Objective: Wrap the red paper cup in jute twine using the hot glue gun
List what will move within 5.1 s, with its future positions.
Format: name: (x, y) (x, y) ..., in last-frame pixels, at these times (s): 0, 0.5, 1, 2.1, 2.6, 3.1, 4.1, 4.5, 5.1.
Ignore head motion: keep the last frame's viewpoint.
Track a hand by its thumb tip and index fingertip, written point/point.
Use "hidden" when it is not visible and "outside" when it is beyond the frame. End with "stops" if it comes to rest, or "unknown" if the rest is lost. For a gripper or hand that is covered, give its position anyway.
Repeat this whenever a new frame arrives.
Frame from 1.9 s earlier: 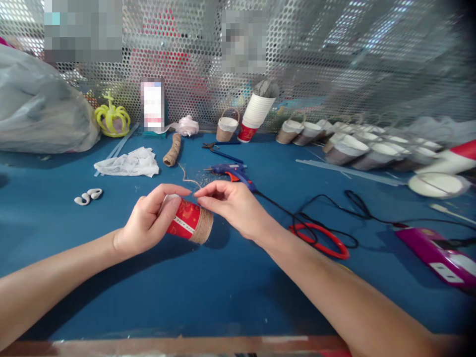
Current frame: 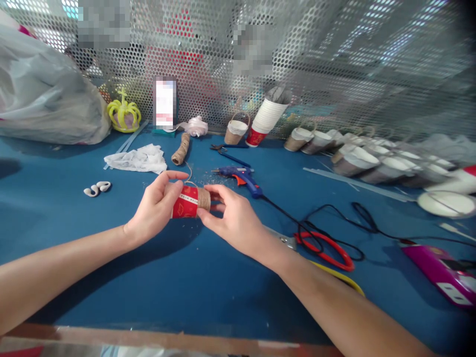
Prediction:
blue hot glue gun: (244, 177) (244, 177) (244, 177) (247, 160) (253, 204) (247, 219) (244, 225) (246, 222) (251, 214)
left hand: (183, 182)/(186, 179) (185, 189)/(190, 178) (195, 187)/(197, 186) (191, 193)/(187, 198) (191, 191)/(185, 196) (191, 189)/(186, 196) (191, 189)/(186, 195) (190, 189)/(186, 195) (191, 195)/(187, 199)
right hand: (199, 210)/(200, 189) (204, 196)/(202, 186) (204, 219)/(201, 193) (246, 180)/(247, 173) (235, 216)/(245, 228) (233, 226)/(246, 235) (230, 231)/(249, 240) (232, 228)/(246, 237) (236, 221)/(241, 231)

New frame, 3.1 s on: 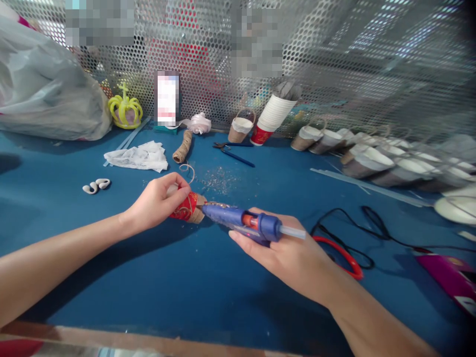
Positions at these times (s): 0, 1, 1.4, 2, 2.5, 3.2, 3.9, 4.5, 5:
blue hot glue gun: (249, 223) (245, 229) (248, 226) (254, 218) (251, 207) (255, 209) (253, 221) (250, 227) (250, 222)
left hand: (190, 189)/(185, 195) (191, 189)/(186, 194) (190, 189)/(185, 195) (191, 195)/(187, 199) (189, 200)/(188, 202) (190, 201)/(188, 204) (191, 195)/(187, 200) stops
right hand: (233, 230)/(247, 239) (231, 234)/(250, 246) (233, 231)/(248, 242) (237, 224)/(243, 235) (236, 220)/(259, 243) (238, 220)/(263, 244) (241, 227)/(243, 239) (237, 232)/(249, 245) (236, 232)/(251, 242)

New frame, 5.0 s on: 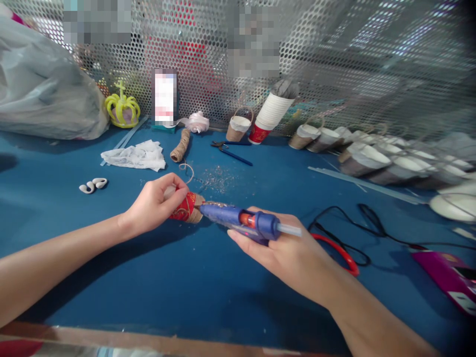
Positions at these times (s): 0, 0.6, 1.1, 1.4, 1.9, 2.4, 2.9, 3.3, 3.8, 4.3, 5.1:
red paper cup partly wrapped in twine: (186, 206) (188, 209) (188, 209) (189, 212) (193, 220) (189, 216) (186, 216) (188, 217) (190, 218) stops
blue hot glue gun: (246, 220) (243, 202) (249, 181) (243, 171) (242, 179) stops
left hand: (187, 191)/(182, 196) (186, 197)/(184, 200) (186, 198)/(184, 201) (186, 200)/(185, 203) (190, 215)/(190, 218) (192, 197)/(189, 194) (192, 196)/(188, 194) (194, 198)/(189, 196) (192, 199)/(190, 200) (190, 202)/(188, 203) (187, 204)/(187, 203)
right hand: (232, 230)/(247, 240) (230, 214)/(249, 232) (233, 194)/(242, 200) (236, 173)/(242, 185) (183, 179)/(184, 202) (200, 169)/(203, 177) (201, 168)/(206, 176) (200, 168)/(205, 177) (196, 174)/(203, 180) (194, 177)/(199, 184) (191, 183)/(197, 192)

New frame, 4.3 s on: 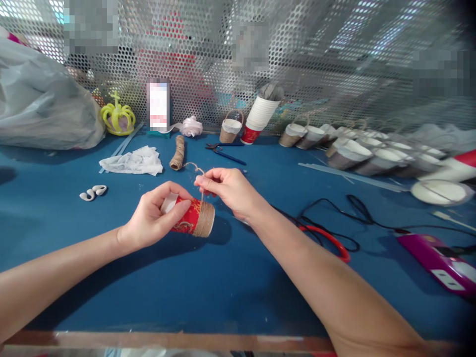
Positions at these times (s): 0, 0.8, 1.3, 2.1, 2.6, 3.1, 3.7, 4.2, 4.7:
red paper cup partly wrapped in twine: (190, 216) (191, 216) (185, 207) (175, 194) (181, 193) (188, 206) (186, 209) (181, 200) (180, 202)
blue hot glue gun: (239, 172) (239, 172) (239, 172) (239, 172) (239, 172) (239, 172) (234, 177) (247, 167) (232, 202)
left hand: (189, 202)/(187, 203) (186, 204)/(186, 203) (183, 189)/(180, 190) (170, 175)/(170, 174) (176, 183)/(176, 179) (187, 186)/(193, 180) (186, 196)/(184, 200) (181, 191)/(180, 193) (182, 188)/(179, 191)
right hand: (191, 179)/(197, 185) (189, 184)/(195, 193) (192, 176)/(196, 189) (186, 201)/(193, 198) (190, 187)/(197, 188) (199, 219)/(201, 188) (238, 186)/(242, 187) (232, 184)/(234, 183) (222, 214)/(228, 222)

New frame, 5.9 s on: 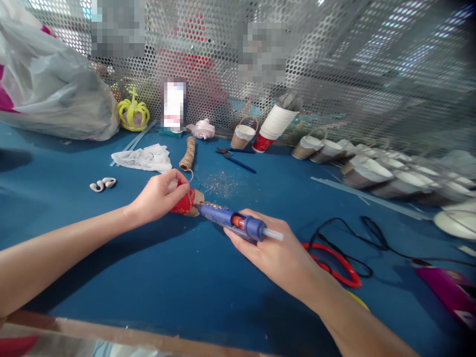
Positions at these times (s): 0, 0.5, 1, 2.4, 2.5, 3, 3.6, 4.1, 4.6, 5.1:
blue hot glue gun: (237, 222) (235, 226) (239, 217) (246, 205) (244, 203) (244, 214) (237, 221) (246, 209) (253, 203) (255, 199)
left hand: (188, 185)/(185, 189) (188, 185)/(184, 189) (189, 188)/(186, 191) (190, 196)/(189, 196) (189, 197)/(189, 196) (190, 191)/(187, 193) (189, 188)/(185, 191) (190, 193)/(188, 194) stops
right hand: (230, 226)/(235, 235) (230, 229)/(236, 239) (230, 222)/(235, 230) (232, 215)/(240, 228) (230, 214)/(242, 228) (233, 222)/(234, 229) (228, 228)/(234, 235) (231, 218)/(230, 222) (234, 214)/(242, 226) (240, 216)/(239, 223)

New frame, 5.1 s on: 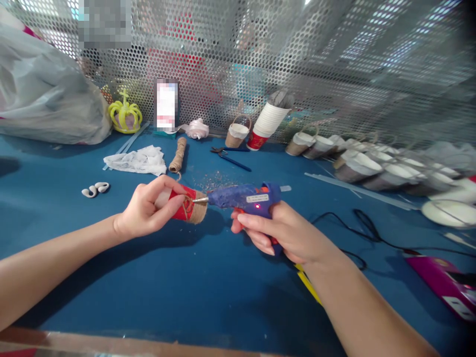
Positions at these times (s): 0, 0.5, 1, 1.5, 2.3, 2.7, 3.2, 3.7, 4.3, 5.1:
red paper cup partly wrapped in twine: (187, 205) (188, 207) (188, 207) (188, 208) (185, 205) (184, 206) (185, 208) (193, 220) (189, 219) (190, 224)
blue hot glue gun: (249, 199) (250, 196) (250, 195) (251, 195) (265, 180) (249, 173) (241, 181) (245, 185) hidden hidden
spool of jute twine: (178, 156) (178, 156) (178, 156) (178, 156) (178, 156) (178, 156) (178, 156) (178, 156) (187, 161) (187, 161)
left hand: (181, 197)/(182, 195) (182, 203)/(185, 200) (183, 202)/(185, 200) (182, 203)/(184, 201) (182, 195)/(180, 195) (183, 196)/(181, 195) (184, 198)/(183, 198) (190, 217)/(192, 216) (191, 204)/(188, 199) (193, 206)/(190, 202)
right hand: (235, 217)/(235, 223) (235, 211)/(235, 220) (236, 212)/(234, 216) (236, 211)/(235, 220) (246, 193)/(248, 199) (234, 178)/(240, 182) (235, 176)/(246, 191) (188, 183)/(184, 208) (205, 179)/(207, 185) (205, 180)/(207, 187)

